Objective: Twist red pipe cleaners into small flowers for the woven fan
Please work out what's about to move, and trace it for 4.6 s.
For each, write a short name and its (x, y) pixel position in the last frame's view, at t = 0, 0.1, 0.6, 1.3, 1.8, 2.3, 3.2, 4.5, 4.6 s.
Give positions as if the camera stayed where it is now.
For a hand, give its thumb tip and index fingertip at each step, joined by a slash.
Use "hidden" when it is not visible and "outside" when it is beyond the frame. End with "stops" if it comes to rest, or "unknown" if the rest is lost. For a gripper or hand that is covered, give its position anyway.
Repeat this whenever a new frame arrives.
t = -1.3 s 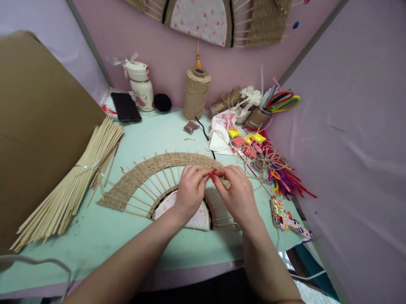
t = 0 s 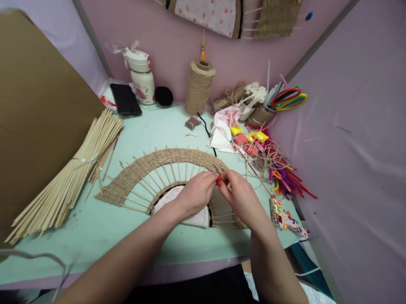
red pipe cleaner flower: (219, 180) (220, 181) (223, 184) (219, 181) (220, 184) (221, 185) (213, 174) (216, 178) (217, 180)
left hand: (214, 182)/(217, 189) (216, 183)/(218, 190) (219, 186)/(221, 195) (215, 180)/(215, 189) (217, 187)/(215, 193) (215, 188)/(214, 194) (209, 172)/(217, 173) (209, 174)/(218, 177) (211, 175)/(220, 178)
right hand: (221, 182)/(220, 184) (222, 183)/(221, 185) (223, 186)/(224, 188) (220, 182)/(221, 183) (219, 186)/(221, 188) (220, 187)/(222, 188) (223, 177)/(220, 172) (223, 175)/(222, 174) (224, 175)/(222, 177)

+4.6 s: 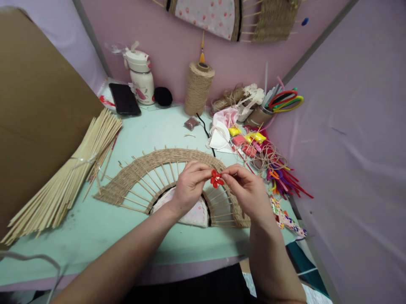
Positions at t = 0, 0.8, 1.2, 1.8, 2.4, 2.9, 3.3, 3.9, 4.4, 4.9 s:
left hand: (210, 174)/(219, 178) (218, 182)/(222, 188) (213, 176)/(219, 179) (213, 174)/(215, 174) (210, 174)/(216, 174) (211, 177)/(215, 176) (212, 177)/(210, 174) (214, 175)/(212, 171) (212, 181)/(213, 176) (216, 184)/(212, 182)
right hand: (223, 175)/(221, 177) (225, 180)/(220, 179) (225, 174)/(221, 168) (219, 175)/(216, 174) (219, 174)/(216, 176) (218, 178)/(214, 178) (217, 179)/(214, 179) (218, 177)/(214, 177) (218, 175)/(214, 175) (221, 182)/(218, 184)

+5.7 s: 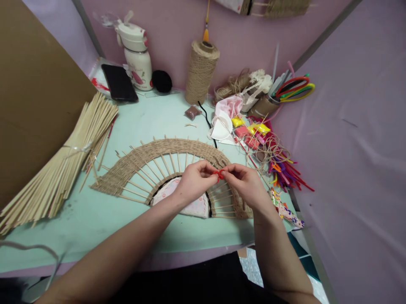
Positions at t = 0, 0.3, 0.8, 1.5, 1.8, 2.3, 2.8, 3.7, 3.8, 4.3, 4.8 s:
red pipe cleaner flower: (219, 175) (217, 178) (219, 179) (214, 170) (216, 171) (213, 168) (212, 165) (212, 165) (211, 164) (211, 167) (211, 167)
left hand: (218, 177)/(217, 175) (219, 178)/(216, 177) (217, 181)/(217, 180) (216, 173)/(216, 173) (216, 171)/(215, 169) (214, 169)/(213, 168) (215, 166)/(212, 163) (213, 159)/(213, 161) (211, 158)/(212, 160) (209, 160)/(210, 160) (208, 156)/(207, 158)
right hand: (221, 172)/(220, 173) (222, 175)/(220, 177) (222, 177)/(221, 179) (218, 168)/(216, 172) (222, 165)/(217, 169) (217, 164)/(214, 168) (218, 165)/(215, 166) (218, 161)/(215, 159) (217, 161)/(216, 159) (210, 165)/(211, 165) (213, 164)/(214, 164)

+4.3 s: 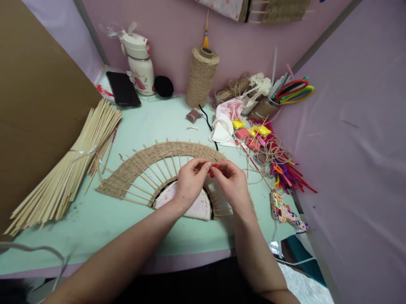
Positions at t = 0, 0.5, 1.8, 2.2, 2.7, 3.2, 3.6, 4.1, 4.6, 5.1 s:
left hand: (211, 163)/(211, 162) (209, 158)/(208, 161) (212, 163)/(214, 163) (213, 164)/(214, 169) (212, 163)/(214, 169) (209, 168)/(219, 163) (213, 167)/(218, 167) (212, 166)/(218, 168) (215, 169)/(219, 170) (215, 168)/(218, 171)
right hand: (212, 167)/(213, 167) (214, 166)/(215, 167) (213, 173)/(212, 175) (216, 172)/(214, 172) (216, 170)/(212, 170) (221, 168)/(219, 169) (223, 173)/(221, 162) (222, 172)/(219, 168) stops

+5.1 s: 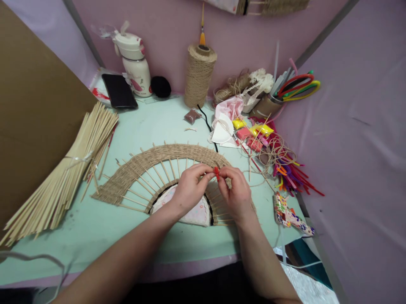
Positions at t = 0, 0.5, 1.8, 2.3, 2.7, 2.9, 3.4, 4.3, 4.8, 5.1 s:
left hand: (213, 173)/(217, 176) (213, 169)/(217, 177) (216, 173)/(217, 176) (216, 173)/(217, 174) (214, 171)/(216, 172) (213, 173)/(216, 172) (216, 174)/(219, 173) (221, 176)/(217, 175) (212, 174)/(218, 171) (219, 180)/(218, 176)
right hand: (221, 179)/(217, 174) (223, 173)/(221, 171) (222, 177)/(219, 176) (225, 177)/(221, 175) (227, 182)/(229, 175) (220, 184)/(224, 177) (225, 179)/(222, 174) (221, 184)/(221, 177) (227, 181)/(225, 175) (221, 185)/(218, 177)

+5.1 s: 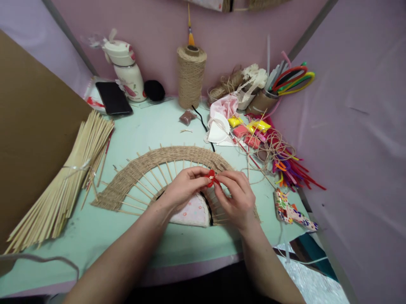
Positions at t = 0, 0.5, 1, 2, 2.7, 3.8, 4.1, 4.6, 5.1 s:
left hand: (214, 180)/(214, 176) (218, 183)/(215, 181) (216, 183)/(216, 184) (210, 177)/(215, 175) (209, 176)/(208, 174) (211, 176)/(209, 172) (209, 178)/(210, 174) (210, 174)/(207, 171) (210, 180)/(210, 175)
right hand: (217, 185)/(213, 178) (219, 187)/(215, 180) (221, 187)/(215, 182) (217, 174)/(216, 180) (212, 176)/(210, 175) stops

